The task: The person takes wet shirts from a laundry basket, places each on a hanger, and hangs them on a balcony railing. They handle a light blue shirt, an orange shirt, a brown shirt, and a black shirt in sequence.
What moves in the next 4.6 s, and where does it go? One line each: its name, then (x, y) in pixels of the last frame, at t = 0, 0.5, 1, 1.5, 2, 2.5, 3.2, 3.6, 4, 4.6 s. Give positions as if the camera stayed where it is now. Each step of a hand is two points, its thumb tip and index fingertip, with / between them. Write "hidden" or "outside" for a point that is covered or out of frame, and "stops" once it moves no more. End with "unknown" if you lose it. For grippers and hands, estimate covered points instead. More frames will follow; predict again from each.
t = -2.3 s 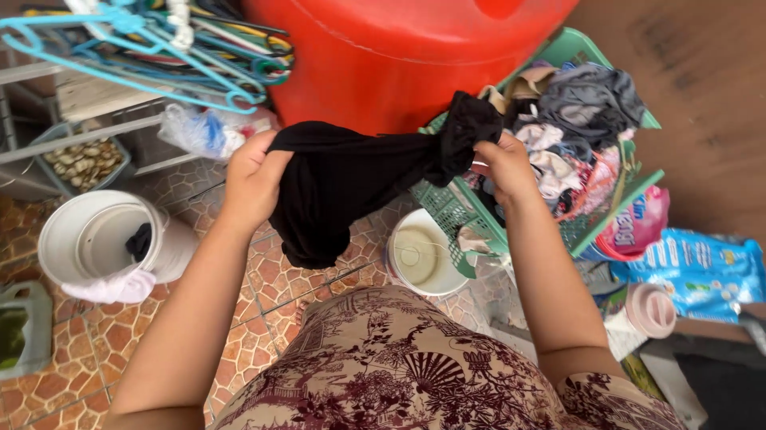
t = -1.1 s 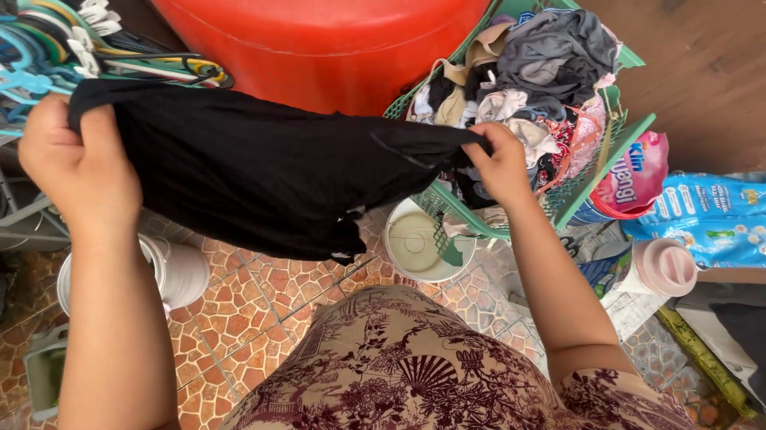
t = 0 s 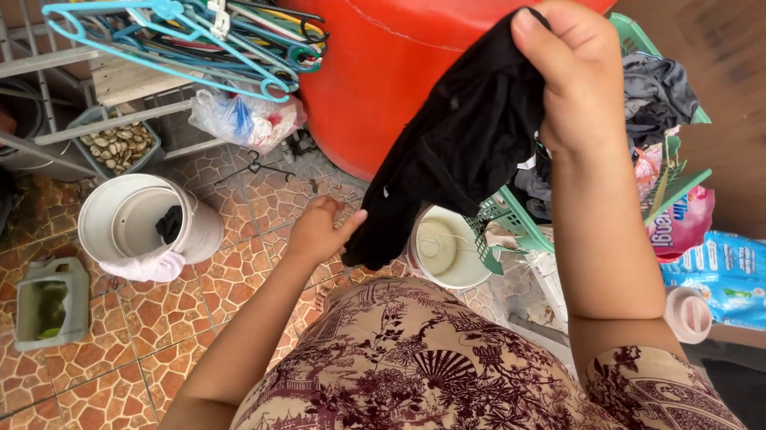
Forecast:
black shorts: (455, 137) (496, 152) (402, 202) (321, 203) (329, 222) (306, 225) (242, 200) (202, 214) (213, 197) (250, 217)
light blue plastic hanger: (168, 42) (168, 42) (168, 42) (168, 42) (168, 42) (168, 42) (151, 45) (139, 34) (124, 25) (209, 130)
left hand: (367, 213)/(347, 214) (402, 190)/(396, 192) (402, 160)/(391, 164) (253, 210)/(253, 187) (250, 227)/(246, 218) (201, 183)/(189, 178) (125, 188)/(121, 188) (138, 200)/(137, 201) (126, 194)/(130, 195) (157, 175)/(163, 180)
right hand: (510, 26)/(505, 41) (585, 62)/(572, 66) (461, 162)/(461, 127) (397, 123)/(387, 120) (415, 150)/(401, 146) (401, 144)/(394, 140) (276, 97)/(285, 80) (254, 93)/(268, 83) (240, 75)/(256, 87) (344, 170)/(333, 168)

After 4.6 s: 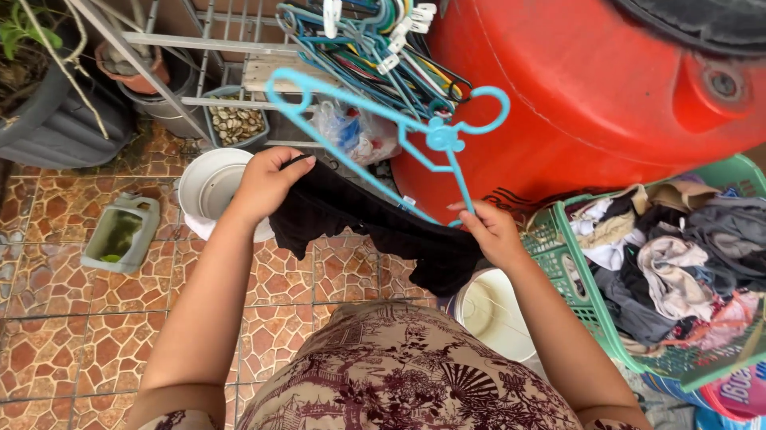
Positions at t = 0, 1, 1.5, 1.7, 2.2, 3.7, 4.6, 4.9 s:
black shorts: (365, 223) (431, 293) (439, 275) (451, 275) (468, 271) (498, 256) (493, 246) (507, 271)
light blue plastic hanger: (395, 146) (471, 238) (628, 178) (689, 191) (670, 173) (539, 145) (544, 150) (543, 151)
left hand: (308, 163)/(308, 168) (361, 191)/(385, 220) (339, 213)/(344, 199) (352, 224)/(335, 229) (397, 239)/(383, 240) (454, 227)/(453, 228) (431, 200)/(423, 196) (501, 247)/(496, 239)
right hand: (462, 211)/(451, 206) (518, 292)/(505, 286) (577, 254)/(568, 246) (606, 241)/(597, 235) (604, 237)/(594, 229) (541, 225)/(537, 222) (546, 228)/(541, 232) (548, 229)/(543, 235)

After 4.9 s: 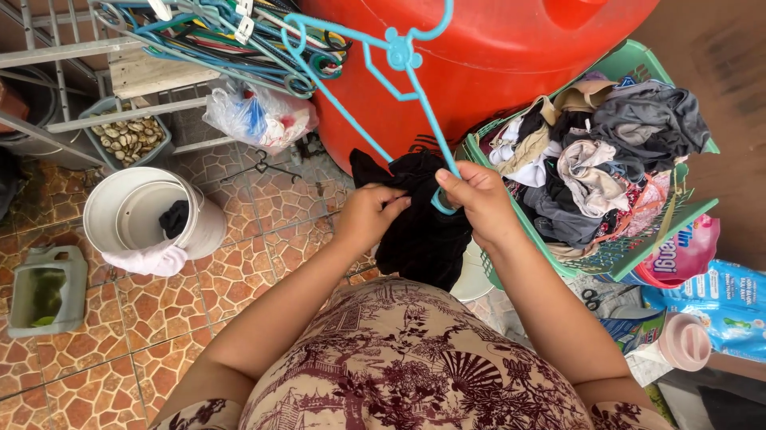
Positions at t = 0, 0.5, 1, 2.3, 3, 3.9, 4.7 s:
black shorts: (419, 225) (419, 217) (423, 212) (378, 204) (368, 223) (364, 216) (402, 222)
light blue plastic hanger: (381, 96) (420, 97) (447, 110) (407, 99) (395, 102) (544, 68) (455, 69)
left hand: (409, 201)/(404, 194) (401, 217)/(398, 200) (371, 181)/(371, 189) (244, 166)/(232, 161) (237, 216)/(244, 209) (201, 173)/(197, 170) (292, 196)/(305, 172)
right hand: (442, 172)/(440, 179) (471, 177)/(471, 188) (485, 178)/(483, 185) (457, 179)/(456, 187) (448, 179)/(446, 183) (538, 142)/(525, 148) (518, 156)/(495, 168)

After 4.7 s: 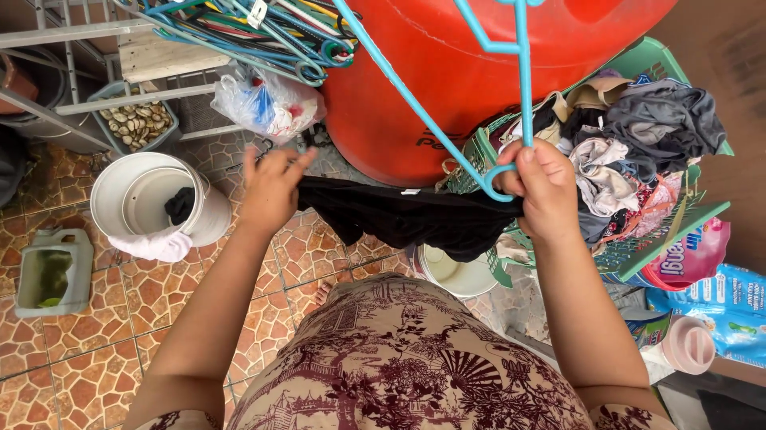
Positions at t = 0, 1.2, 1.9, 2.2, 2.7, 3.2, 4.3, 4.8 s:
black shorts: (407, 215) (370, 202) (352, 195) (337, 204) (336, 189) (310, 174) (369, 189) (360, 180)
light blue plastic hanger: (467, 60) (384, 170) (373, 141) (334, 141) (343, 122) (329, 111) (388, 144) (402, 145)
left hand: (297, 186)/(310, 162) (239, 166)/(264, 154) (257, 125)/(227, 68) (247, 128)/(194, 141) (259, 129)/(211, 149) (222, 131)/(171, 150) (245, 129)/(250, 120) (233, 105)/(247, 119)
right hand: (527, 150)/(503, 161) (481, 176)/(481, 178) (486, 176)/(484, 178) (478, 187)/(473, 165) (439, 151)/(439, 142) (440, 104)/(455, 40) (412, 64)/(401, 78) (457, 74)/(443, 87)

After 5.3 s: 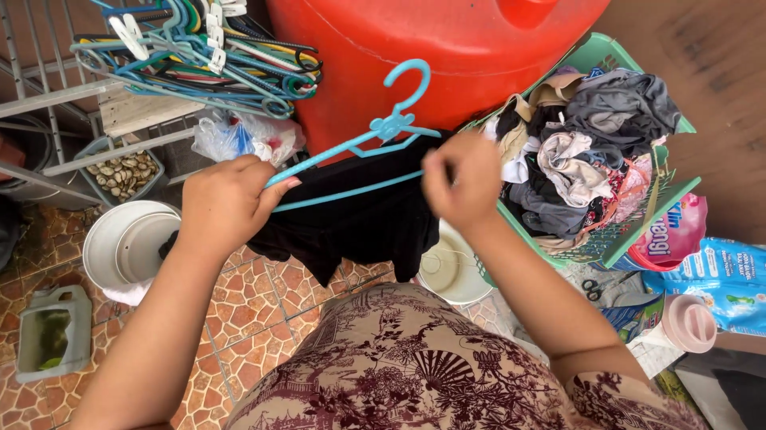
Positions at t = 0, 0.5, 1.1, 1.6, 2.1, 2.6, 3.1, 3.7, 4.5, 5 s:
black shorts: (347, 215) (314, 215) (322, 230) (290, 250) (313, 217) (313, 232) (290, 257) (294, 227) (319, 235) (344, 231)
light blue plastic hanger: (365, 158) (321, 161) (303, 187) (303, 178) (311, 169) (310, 175) (319, 211) (285, 174) (339, 182) (385, 164)
left hand: (292, 181)/(266, 186) (219, 183)/(185, 197) (201, 220)/(160, 239) (195, 207)/(152, 233) (209, 205)/(166, 228) (204, 212)/(164, 228) (207, 232)/(161, 238) (188, 209)/(150, 230) (244, 188)/(219, 178) (257, 198)/(253, 184)
right hand: (420, 160)/(431, 165) (446, 173)/(434, 169) (437, 144)/(407, 132) (438, 150)/(433, 131) (427, 141)/(417, 122) (417, 137)/(408, 111) (395, 145)/(395, 126) (395, 158)/(387, 137) (367, 155)/(369, 165) (412, 131)/(419, 151)

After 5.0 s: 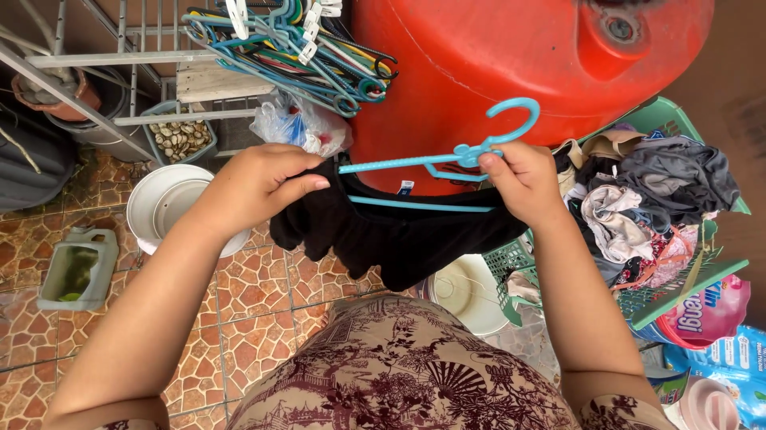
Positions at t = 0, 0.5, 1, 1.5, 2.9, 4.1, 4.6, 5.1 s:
black shorts: (395, 231) (381, 229) (311, 228) (274, 221) (199, 247) (384, 356) outside outside
light blue plastic hanger: (449, 177) (404, 188) (329, 189) (266, 179) (163, 215) (370, 315) outside outside
white clothespin: hidden hidden hidden hidden (282, 132) (452, 235) (411, 357) outside
left hand: (325, 183)/(324, 169) (324, 192)/(328, 175) (266, 212)/(254, 167) (187, 220)/(169, 230) (61, 267)/(59, 279) (307, 417)/(292, 408) outside outside
right hand: (480, 152)/(481, 172) (432, 164)/(435, 178) (350, 157)/(352, 169) (304, 112)/(311, 113) (284, 135)/(284, 122) (385, 280)/(381, 281) (359, 427)/(358, 424) outside

